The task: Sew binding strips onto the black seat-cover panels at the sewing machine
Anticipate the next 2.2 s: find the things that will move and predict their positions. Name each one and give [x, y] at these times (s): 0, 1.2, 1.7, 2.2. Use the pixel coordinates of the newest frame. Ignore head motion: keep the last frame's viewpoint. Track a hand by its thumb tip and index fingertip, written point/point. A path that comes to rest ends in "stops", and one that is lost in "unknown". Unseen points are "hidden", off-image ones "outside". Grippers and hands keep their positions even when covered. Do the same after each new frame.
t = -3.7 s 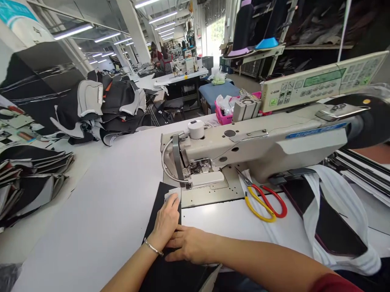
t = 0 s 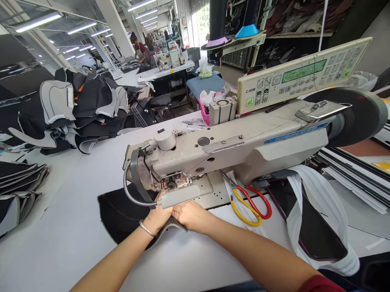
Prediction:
black and grey seat-cover panel: [131, 215] [141, 186] [139, 187] [138, 185]
right hand: [174, 216]/[169, 214] [151, 221]/[149, 206] [153, 220]/[149, 204] [155, 223]/[152, 206]

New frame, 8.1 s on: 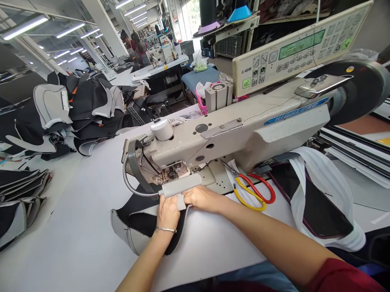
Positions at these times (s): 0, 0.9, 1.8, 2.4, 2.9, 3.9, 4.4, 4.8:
black and grey seat-cover panel: [147, 217] [152, 215] [140, 204] [138, 196] [139, 200] [136, 182] [135, 183] [130, 194]
left hand: [174, 200]/[179, 197] [177, 197]/[180, 191] [173, 200]/[180, 196] [173, 196]/[178, 194] [170, 198]/[179, 195] [169, 187]/[173, 191] [171, 188]/[173, 191] unknown
right hand: [191, 202]/[194, 207] [193, 197]/[196, 201] [180, 214]/[178, 206] [173, 217]/[172, 212] [173, 214]/[172, 211] [170, 206]/[164, 199] [170, 206]/[166, 203] [189, 204]/[185, 205]

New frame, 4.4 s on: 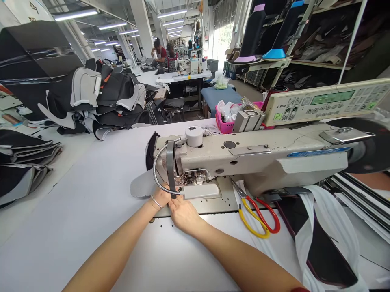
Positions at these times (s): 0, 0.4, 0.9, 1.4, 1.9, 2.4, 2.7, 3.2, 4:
black and grey seat-cover panel: [146, 177] [141, 186] [132, 203] [132, 205] [131, 208] [131, 202] [132, 210] stops
long white binding strip: [306, 235] [306, 235] [277, 259] [187, 273] [187, 254] [185, 245] [185, 246] [185, 247] [185, 253]
right hand: [173, 208]/[169, 204] [193, 212]/[189, 212] [257, 240]/[260, 243] outside [181, 215]/[178, 216] [180, 210]/[179, 214] [177, 211]/[177, 213] [177, 209]/[178, 211] [183, 206]/[180, 205]

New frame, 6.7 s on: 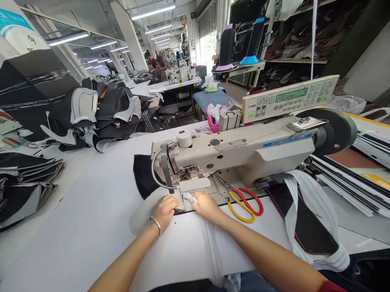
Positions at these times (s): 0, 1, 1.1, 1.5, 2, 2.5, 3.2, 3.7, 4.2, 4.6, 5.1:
long white binding strip: hidden [184, 243] [183, 242] [178, 242] [176, 249] [287, 213] stops
scissors with red and yellow handles: [240, 200] [246, 209] [238, 214] [200, 205] [199, 208] [223, 208] [239, 198] stops
left hand: [173, 208]/[181, 209] [182, 207]/[184, 210] [181, 207]/[183, 209] [178, 205]/[179, 206] [181, 210]/[184, 213] [217, 193]/[219, 190] [183, 210]/[189, 204] [175, 202]/[177, 198] [177, 208]/[185, 207] [182, 213]/[189, 212] [178, 213]/[186, 212]

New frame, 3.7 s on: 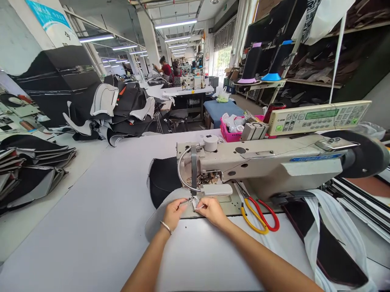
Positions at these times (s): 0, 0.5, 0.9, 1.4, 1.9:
black and grey seat-cover panel: [166, 195] [167, 194] [167, 194] [166, 195] [164, 179]
left hand: [187, 206]/[189, 201] [190, 212]/[198, 212] [194, 218]/[202, 218] [191, 217]/[198, 218] [187, 198]/[190, 201]
right hand: [198, 209]/[198, 210] [204, 211]/[201, 213] [201, 211]/[200, 212] [199, 216]/[198, 218] [198, 207]/[192, 204]

